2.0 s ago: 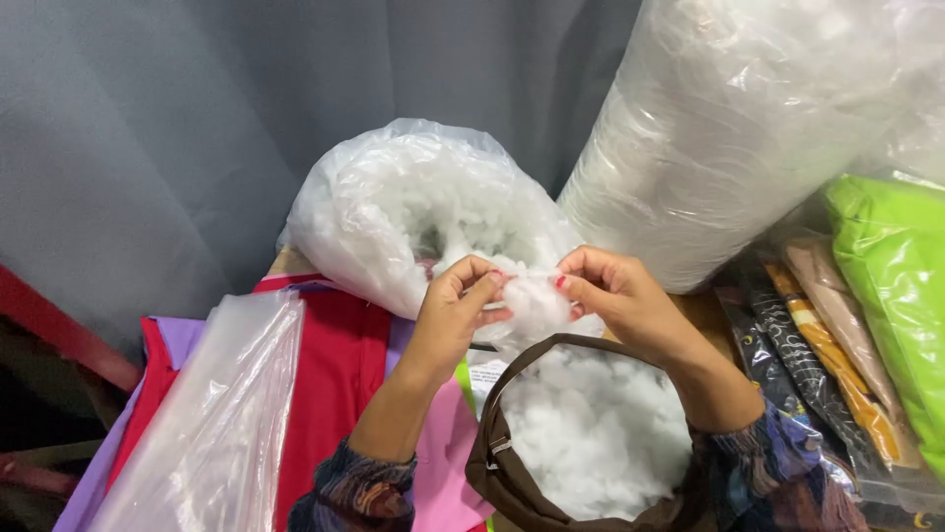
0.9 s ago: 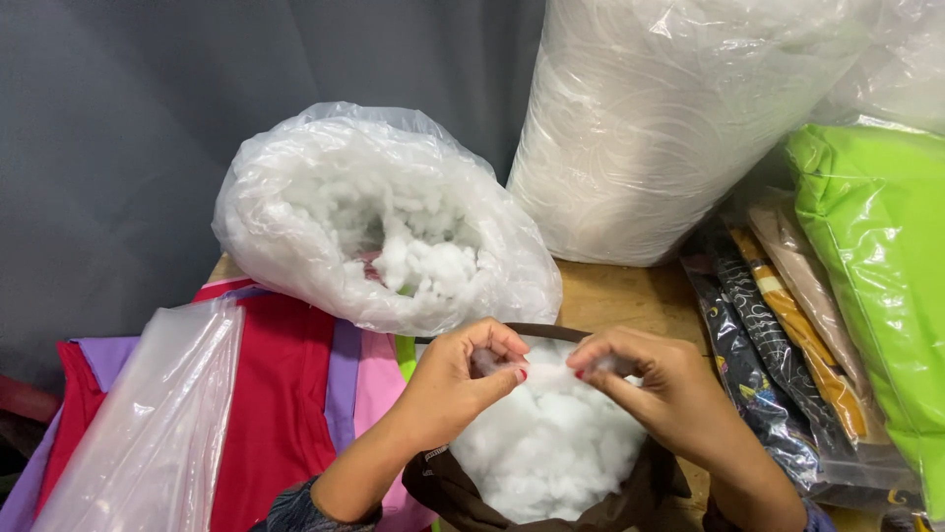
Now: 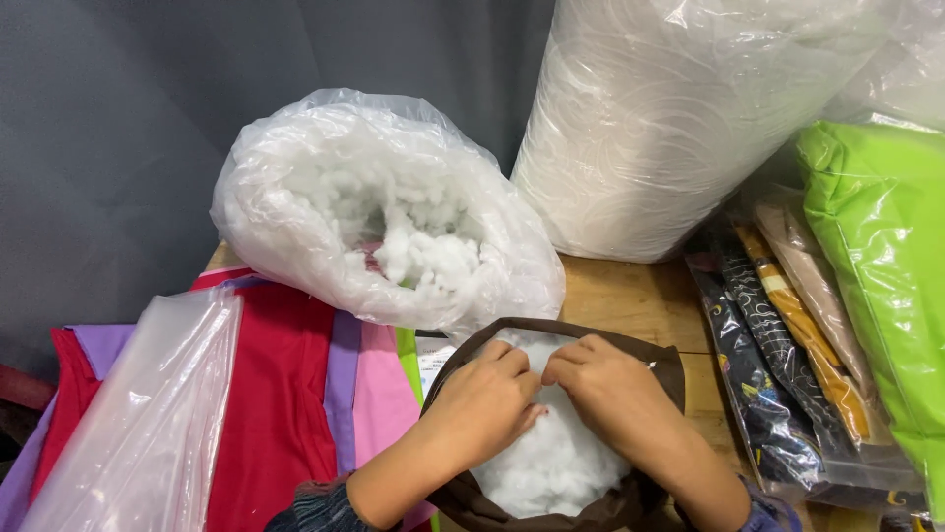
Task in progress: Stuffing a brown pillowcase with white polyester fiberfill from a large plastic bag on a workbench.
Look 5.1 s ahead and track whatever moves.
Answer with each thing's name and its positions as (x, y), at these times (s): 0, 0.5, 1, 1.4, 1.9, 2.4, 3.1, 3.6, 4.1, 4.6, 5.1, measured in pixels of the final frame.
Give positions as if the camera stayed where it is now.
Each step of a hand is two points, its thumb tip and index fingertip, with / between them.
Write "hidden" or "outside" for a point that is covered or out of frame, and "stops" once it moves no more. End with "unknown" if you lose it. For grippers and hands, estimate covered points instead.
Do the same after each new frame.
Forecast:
large handful of white fiberfill: hidden hidden hidden hidden hidden hidden (415, 270) (482, 277) (501, 333) (534, 359) (519, 349)
left hand: (545, 412)/(531, 384) (499, 432)/(486, 391) (502, 419)/(493, 405) (430, 403)/(449, 414) (534, 443)/(522, 368) (530, 442)/(518, 376) (401, 286)/(404, 250) (443, 268)/(426, 238) (523, 334)/(526, 314) (532, 396)/(550, 322) (523, 383)/(533, 338)
right hand: (558, 395)/(549, 385) (586, 399)/(571, 361) (513, 457)/(511, 427) (557, 434)/(572, 436) (547, 463)/(524, 372) (555, 461)/(518, 379) (428, 301)/(416, 272) (528, 310)/(501, 272) (532, 411)/(509, 373) (568, 380)/(555, 367) (698, 309)/(701, 299)

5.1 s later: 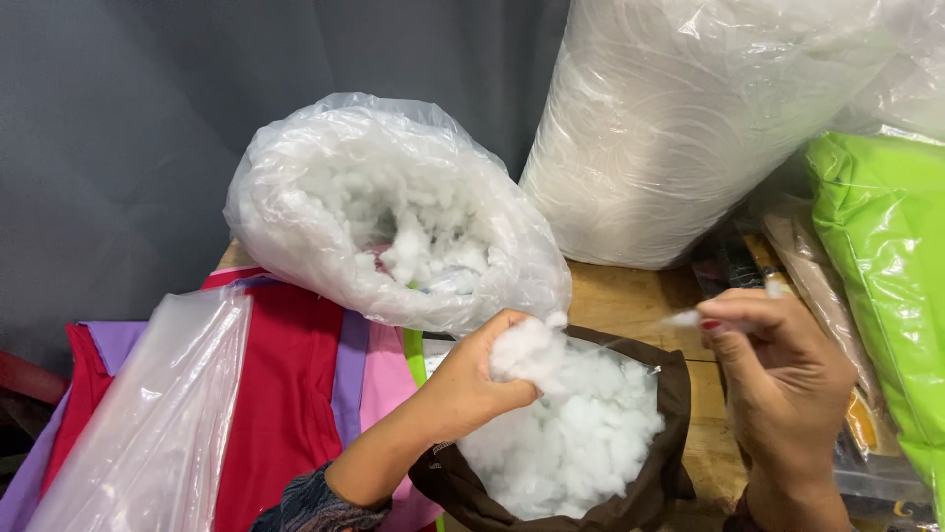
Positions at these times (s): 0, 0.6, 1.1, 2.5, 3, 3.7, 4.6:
large handful of white fiberfill: (529, 355) (536, 352) (539, 356) (513, 339) (533, 354) (536, 359) (530, 394)
left hand: (533, 389)/(543, 345) (540, 388)/(542, 333) (569, 400)/(552, 347) (522, 353)/(520, 314) (557, 401)/(551, 345) (558, 410)/(550, 344) (511, 412)/(519, 385)
right hand: (708, 320)/(712, 310) (596, 362)/(596, 351) (580, 370)/(590, 367) (593, 404)/(578, 379) (568, 381)/(587, 380) (578, 373)/(604, 371) (579, 417)/(571, 417)

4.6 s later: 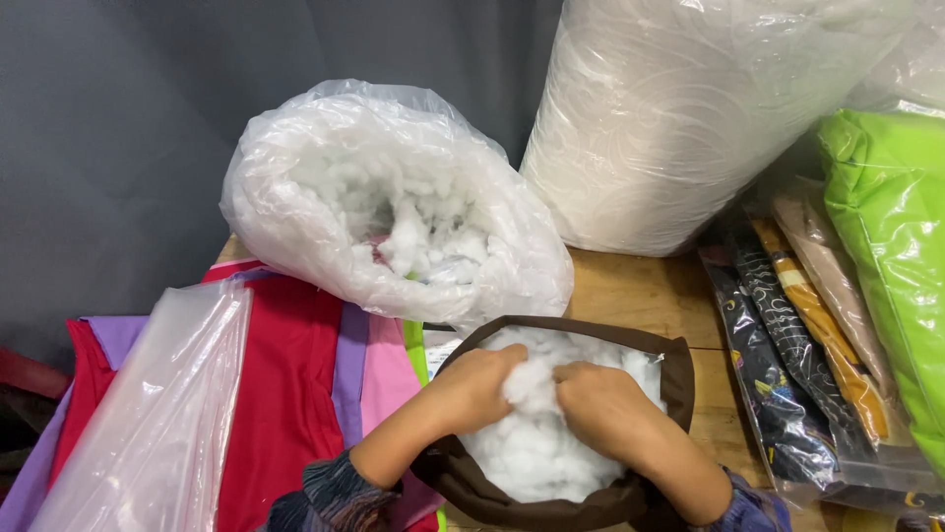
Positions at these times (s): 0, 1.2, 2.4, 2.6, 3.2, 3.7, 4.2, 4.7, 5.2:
brown pillowcase: (552, 426) (558, 431) (558, 431) (558, 431) (558, 431) (554, 444) stops
large handful of white fiberfill: (530, 383) (492, 308) (525, 342) (511, 328) (524, 368) (490, 370) (472, 364) (455, 370) (473, 380)
left hand: (510, 401)/(518, 374) (520, 348)/(518, 306) (532, 359)/(550, 319) (519, 330)/(537, 306) (534, 394)/(522, 332) (528, 405)/(510, 361) (502, 387)/(482, 353) (490, 381)/(470, 362) (509, 399)/(496, 367)
right hand: (580, 406)/(572, 406) (637, 354)/(635, 345) (560, 383)/(554, 369) (623, 373)/(621, 378) (624, 382)/(618, 368) (560, 378)/(532, 375) (573, 391)/(556, 355) (579, 377)/(570, 377) (528, 423)/(516, 367)

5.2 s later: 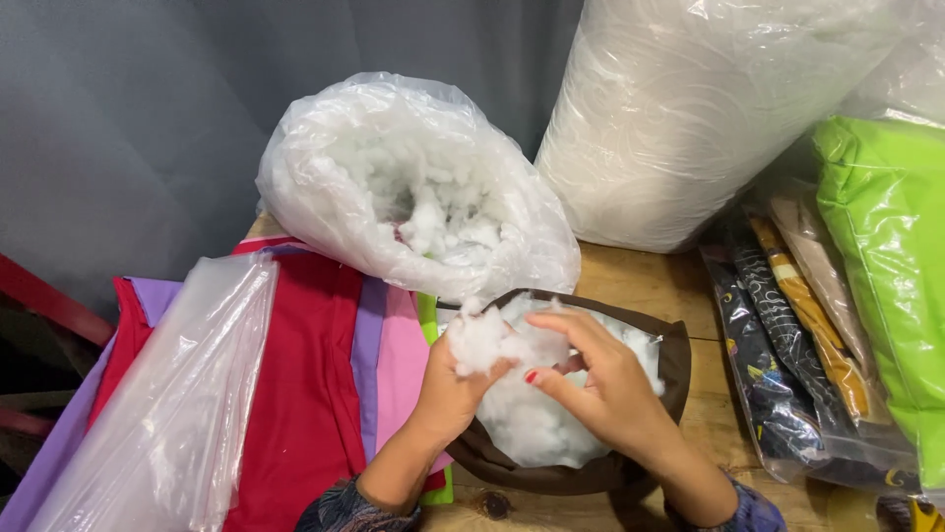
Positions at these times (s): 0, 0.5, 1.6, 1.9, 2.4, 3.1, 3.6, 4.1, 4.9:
large handful of white fiberfill: (484, 341) (458, 322) (516, 355) (501, 347) (510, 349) (455, 324) (469, 331) (459, 331) (513, 361)
left hand: (517, 359)/(506, 331) (488, 338)/(479, 308) (530, 372)/(512, 353) (521, 367)/(510, 336) (521, 363)/(511, 349) (460, 328)/(465, 316) (470, 333)/(483, 320) (464, 331)/(472, 308) (537, 395)/(523, 299)
right hand: (535, 372)/(525, 324) (635, 324)/(619, 302) (560, 376)/(544, 352) (584, 343)/(578, 332) (568, 354)/(556, 341) (585, 349)/(574, 334) (513, 420)/(485, 380) (479, 416)/(472, 368) (532, 374)/(519, 331)

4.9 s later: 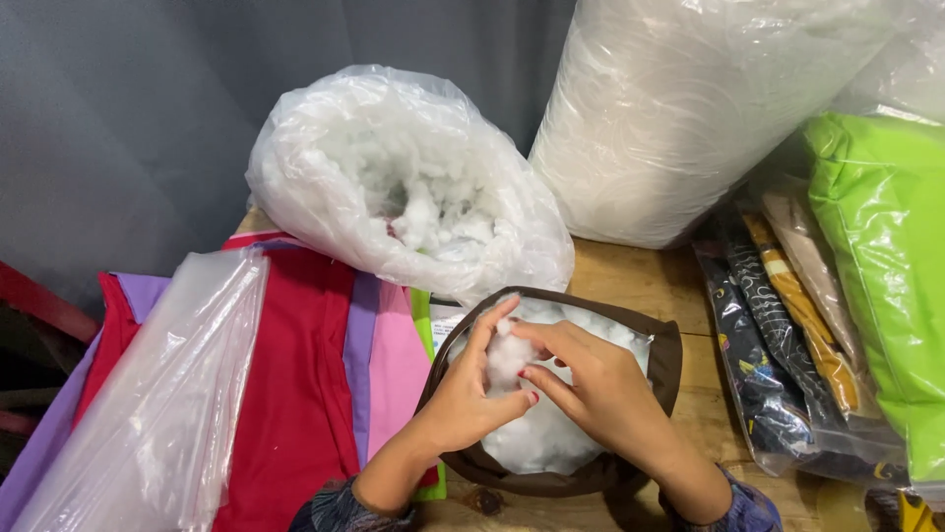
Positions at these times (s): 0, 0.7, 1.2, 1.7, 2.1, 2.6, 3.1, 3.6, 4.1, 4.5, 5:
brown pillowcase: (552, 395) (552, 395) (552, 395) (552, 395) (546, 409) (553, 426) (544, 402) (553, 400) (553, 396) (555, 391) (548, 394)
large handful of white fiberfill: (506, 359) (539, 359) (531, 354) (558, 354) hidden hidden hidden hidden hidden hidden hidden
left hand: (530, 393)/(517, 297) (524, 366)/(524, 343) (502, 347)/(498, 340) (515, 360)/(504, 359) (516, 427)/(518, 424) (531, 448)/(537, 427) (534, 403)/(516, 356) (539, 407)/(524, 366) (527, 407)/(526, 362) (540, 424)/(537, 360) (526, 306)/(518, 293)
right hand: (526, 372)/(513, 329) (544, 389)/(540, 301) (571, 356)/(564, 353) (616, 356)/(608, 337) (552, 469)/(556, 437) (579, 485)/(575, 424) (548, 407)/(557, 360) (557, 393)/(588, 363) (554, 407)/(575, 355) (544, 416)/(546, 353) (532, 338)/(525, 298)

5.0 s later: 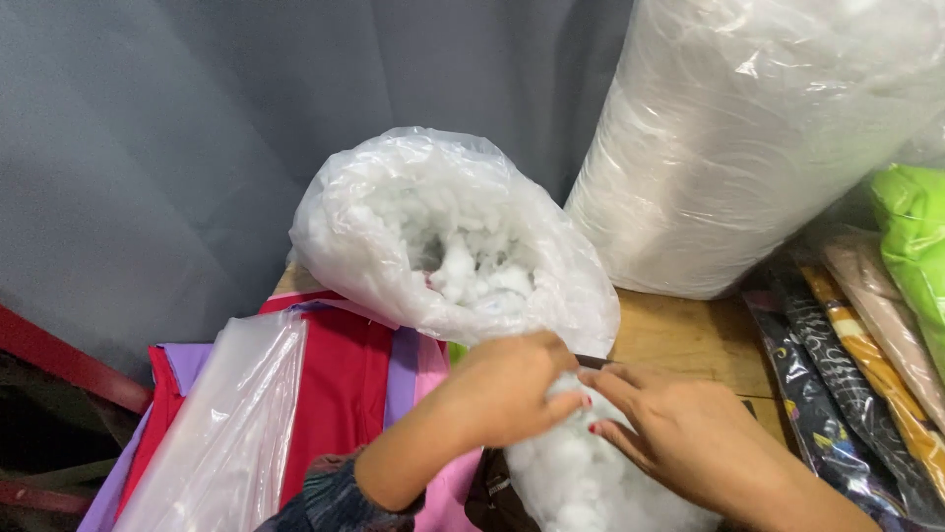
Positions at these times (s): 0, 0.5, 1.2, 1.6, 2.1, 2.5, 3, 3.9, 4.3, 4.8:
clump of white fiberfill: hidden (477, 291) (485, 252) (506, 258) (536, 268) (674, 371) (693, 377) (658, 382) (675, 402) (702, 410)
left hand: (584, 397)/(572, 375) (464, 303)/(456, 286) (467, 267)/(472, 253) (471, 309)/(476, 304) (509, 273)/(502, 250) (631, 394)/(637, 346) (616, 394)/(622, 360) (584, 350)/(578, 361) (582, 363)/(577, 379) (615, 406)/(609, 403)
right hand: (591, 430)/(579, 381) (492, 310)/(487, 280) (515, 269)/(507, 246) (481, 307)/(472, 285) (523, 282)/(511, 271) (675, 369)/(641, 348) (717, 371)/(687, 358) (674, 415)/(674, 395) (683, 414)/(687, 414) (710, 418)/(701, 406)

